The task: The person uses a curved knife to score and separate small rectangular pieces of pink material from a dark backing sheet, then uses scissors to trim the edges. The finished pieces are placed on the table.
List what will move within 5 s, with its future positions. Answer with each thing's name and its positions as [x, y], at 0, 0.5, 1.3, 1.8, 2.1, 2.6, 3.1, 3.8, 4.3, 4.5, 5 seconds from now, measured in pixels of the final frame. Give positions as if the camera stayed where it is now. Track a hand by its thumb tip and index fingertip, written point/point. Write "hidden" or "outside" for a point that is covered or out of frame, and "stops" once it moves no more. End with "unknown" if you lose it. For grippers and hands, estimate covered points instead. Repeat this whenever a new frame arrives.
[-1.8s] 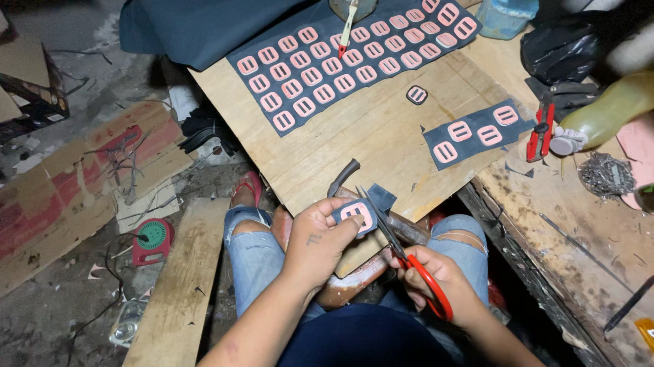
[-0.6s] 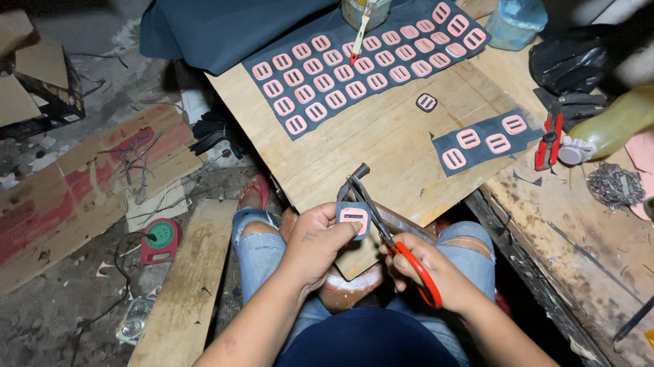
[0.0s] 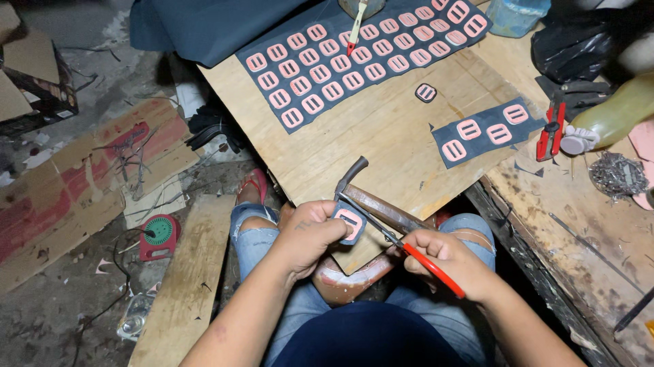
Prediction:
red-handled scissors: [401, 246] [393, 242] [391, 202] [402, 188] [433, 158] [492, 144] stops
wooden-handled hammer: [380, 207] [380, 207] [380, 207] [380, 207] [380, 207] [380, 207] [387, 246] [350, 168] [274, 129] [255, 141] [265, 138]
pink buckle on dark backing: [348, 223] [337, 204] [344, 175] [335, 167] [329, 176] [286, 189] [287, 188] [276, 169] [292, 178] stops
left hand: [351, 227]/[361, 223] [338, 201]/[343, 200] [349, 171]/[355, 173] [345, 169]/[348, 169] [341, 177]/[337, 171] [287, 188]/[282, 181] [287, 189]/[282, 185] [275, 167]/[272, 163] [293, 166]/[289, 161] [292, 167]/[287, 163] [291, 169]/[285, 166]
right hand: [406, 261]/[396, 257] [390, 260]/[391, 257] [389, 214]/[381, 216] [407, 202]/[407, 207] [436, 175]/[452, 159] [482, 158]/[509, 146] [440, 260]/[439, 229] [378, 176]/[376, 151] [301, 159]/[298, 139] [298, 167]/[293, 144] [304, 171]/[307, 152]

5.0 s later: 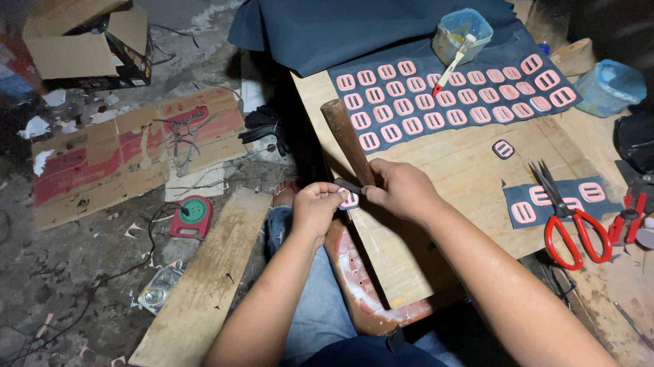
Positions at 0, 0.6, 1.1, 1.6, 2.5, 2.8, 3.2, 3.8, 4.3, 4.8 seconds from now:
wooden-handled hammer: [355, 156] [351, 159] [353, 165] [342, 160] [337, 166] [349, 171] [353, 169] [355, 166] [359, 163] [353, 163]

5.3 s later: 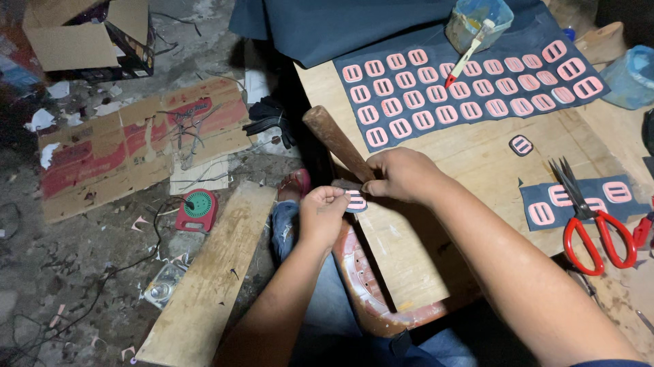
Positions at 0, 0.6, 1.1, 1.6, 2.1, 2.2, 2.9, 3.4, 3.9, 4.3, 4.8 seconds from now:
wooden-handled hammer: [349, 156] [357, 160] [354, 165] [343, 165] [364, 153] [359, 153] [359, 157] [359, 154] [352, 156] [362, 155] [356, 159]
right hand: [364, 193]/[369, 179] [371, 196]/[377, 182] [379, 196]/[377, 180] [369, 192]/[365, 175] [375, 188]/[372, 172] [368, 189]/[364, 175] [372, 196]/[370, 181] [368, 195]/[365, 179] [371, 194]/[366, 178] [373, 194]/[370, 178] [376, 194]/[371, 178]

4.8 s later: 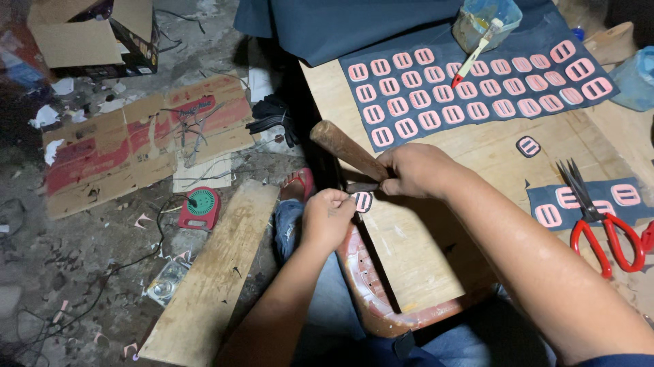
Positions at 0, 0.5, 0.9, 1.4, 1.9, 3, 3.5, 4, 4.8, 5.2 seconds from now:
wooden-handled hammer: [361, 159] [364, 159] [372, 160] [376, 158] [376, 160] [373, 160] [364, 163] [375, 162] [358, 167] [354, 170]
left hand: [356, 193]/[350, 194] [359, 193]/[357, 193] [355, 185]/[351, 187] [353, 188]/[355, 189] [347, 190]/[350, 185] [358, 189]/[356, 187] [358, 191]/[355, 191] [361, 196]/[357, 194] [363, 195]/[357, 195] [364, 203]/[356, 198]
right hand: [381, 194]/[376, 178] [380, 196]/[377, 178] [383, 197]/[380, 183] [382, 198]/[381, 185] [383, 202]/[381, 189] [386, 200]/[379, 187] [385, 201]/[379, 184] [387, 203]/[385, 190] [385, 201]/[380, 183] [383, 199]/[380, 182]

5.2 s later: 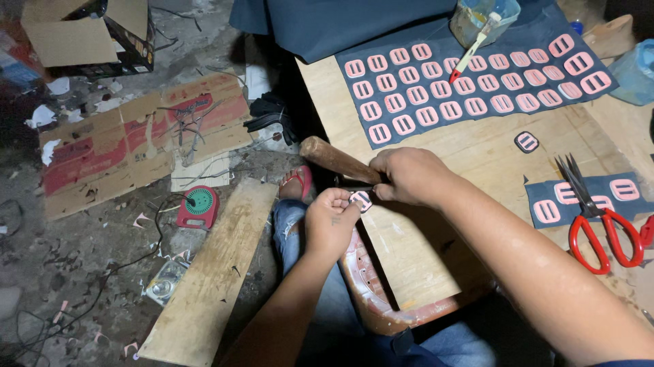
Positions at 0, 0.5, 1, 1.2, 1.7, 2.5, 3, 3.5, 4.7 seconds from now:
wooden-handled hammer: [352, 167] [360, 166] [427, 152] [498, 213] [463, 275] [530, 288] [474, 280] [450, 248] [395, 185]
pink buckle on dark backing: [361, 201] [364, 202] [362, 203] [370, 213] [381, 244] [388, 254] [400, 266] [373, 232] [356, 203]
left hand: [362, 200]/[354, 196] [362, 198]/[356, 196] [360, 203]/[350, 194] [365, 219]/[360, 207] [377, 236]/[384, 223] [392, 255]/[396, 243] [404, 264]/[411, 262] [374, 235]/[376, 222] [357, 205]/[347, 193]
right hand: [381, 197]/[378, 179] [385, 199]/[381, 182] [408, 193]/[409, 180] [449, 207]/[454, 185] [462, 293]/[453, 226] [489, 293]/[469, 281] [461, 262]/[455, 289] [429, 256]/[429, 243] [379, 197]/[381, 186]

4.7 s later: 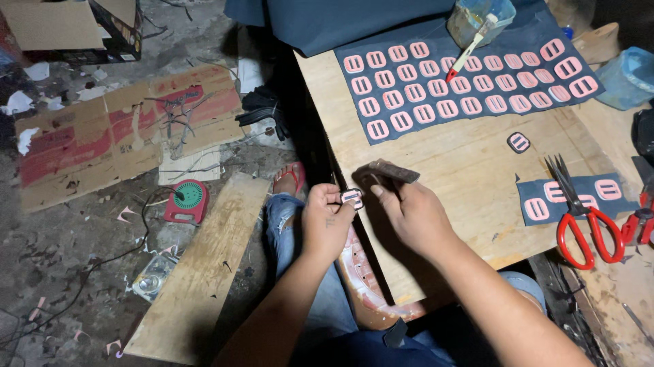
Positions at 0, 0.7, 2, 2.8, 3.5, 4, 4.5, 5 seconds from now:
wooden-handled hammer: [391, 181] [372, 185] [362, 172] [360, 177] [447, 221] [457, 266] [457, 269] [458, 255]
pink buckle on dark backing: [352, 199] [354, 199] [355, 195] [354, 196] [364, 213] [380, 232] [381, 236] [373, 233]
left hand: [352, 201]/[342, 189] [355, 200]/[335, 179] [357, 198]/[336, 191] [356, 199]/[338, 191] [365, 212]/[358, 204] [388, 239]/[382, 216] [391, 242]/[384, 219] [380, 236]/[381, 217]
right hand: [375, 193]/[377, 182] [375, 198]/[381, 192] [372, 185]/[366, 167] [370, 195]/[364, 175] [439, 205]/[425, 201] [457, 240]/[439, 239] [452, 252]/[438, 267] [443, 253]/[430, 259]

